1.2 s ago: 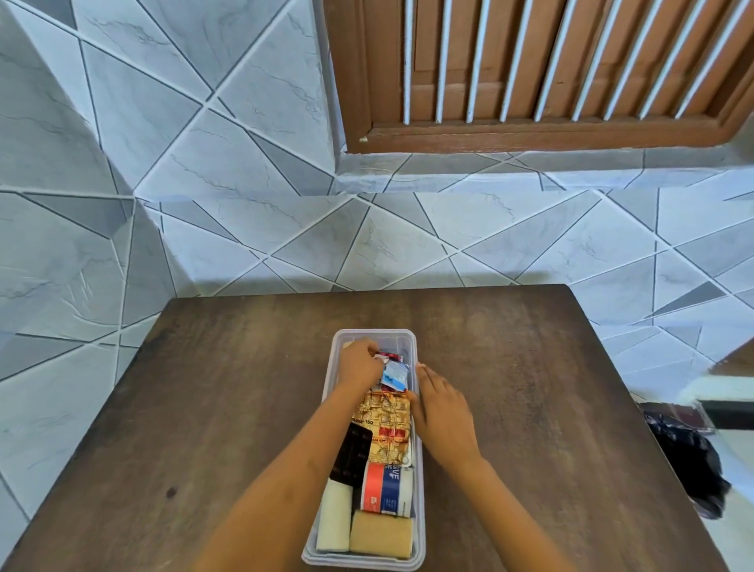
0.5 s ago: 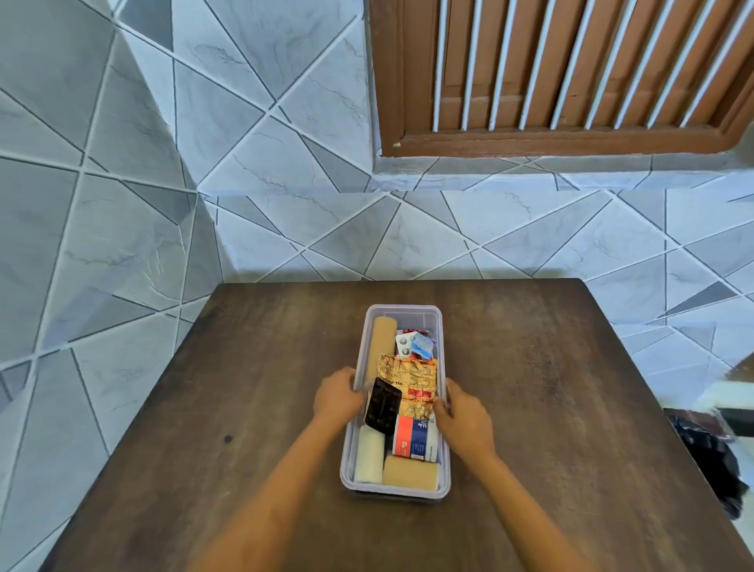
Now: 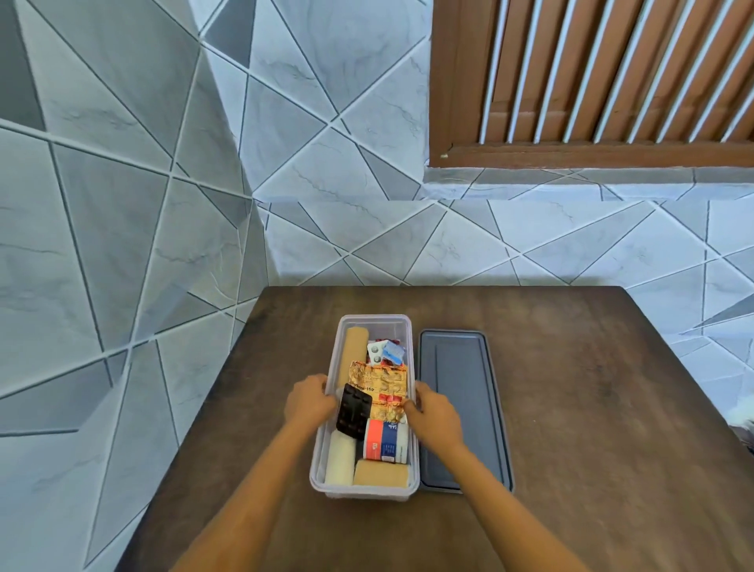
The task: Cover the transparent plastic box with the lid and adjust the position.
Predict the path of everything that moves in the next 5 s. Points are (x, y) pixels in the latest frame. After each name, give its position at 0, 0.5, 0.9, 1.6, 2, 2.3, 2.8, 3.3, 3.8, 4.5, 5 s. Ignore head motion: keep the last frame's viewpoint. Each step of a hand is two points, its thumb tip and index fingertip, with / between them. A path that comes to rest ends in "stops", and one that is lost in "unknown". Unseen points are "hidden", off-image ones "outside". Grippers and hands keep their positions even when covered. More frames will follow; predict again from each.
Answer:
transparent plastic box: (368, 405) (418, 405) (478, 406) (501, 417) (501, 417) (501, 417) (499, 481) (498, 476) (490, 484) (466, 490) (471, 491)
dark gray plastic lid: (463, 403) (463, 403) (463, 403) (639, 412) (552, 404) (499, 404) (491, 392) (491, 388) (487, 392) (469, 397) (473, 398)
left hand: (332, 395)/(332, 397) (379, 395)/(378, 399) (426, 393)/(425, 397) (459, 355)/(456, 349) (478, 354)/(478, 350) (424, 374)/(414, 359) (424, 371)/(415, 356) (424, 374)/(423, 377) (421, 397)/(422, 400) (428, 461)/(417, 421) (430, 457)/(416, 467)
right hand: (406, 397)/(407, 394) (452, 404)/(451, 393) (531, 412)/(562, 398) (563, 385)/(581, 389) (479, 391)/(484, 376) (505, 400)/(522, 385) (502, 399)/(501, 399) (500, 403)/(504, 405) (501, 417)/(507, 419) (496, 475)/(508, 446) (495, 474)/(509, 509)

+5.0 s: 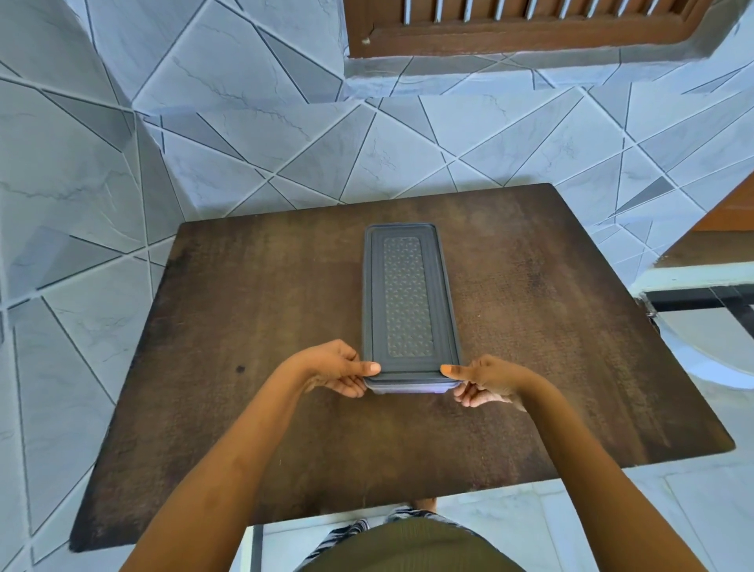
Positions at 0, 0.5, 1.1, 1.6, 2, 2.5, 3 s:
transparent plastic box: (411, 387) (420, 376) (425, 333) (426, 327) (427, 323) (418, 317) (417, 266)
dark gray plastic lid: (408, 300) (406, 300) (403, 309) (403, 308) (404, 304) (396, 274) (387, 239)
left hand: (380, 366)/(368, 377) (380, 367)/(362, 373) (363, 238)/(364, 245) (361, 225)/(363, 240) (375, 274)/(362, 271) (375, 311)/(360, 301) (366, 270)/(349, 267)
right hand: (440, 369)/(454, 395) (443, 366)/(460, 389) (426, 245)/(429, 253) (426, 224)/(430, 239) (426, 275)/(439, 262) (423, 306)/(438, 278) (410, 264)/(426, 243)

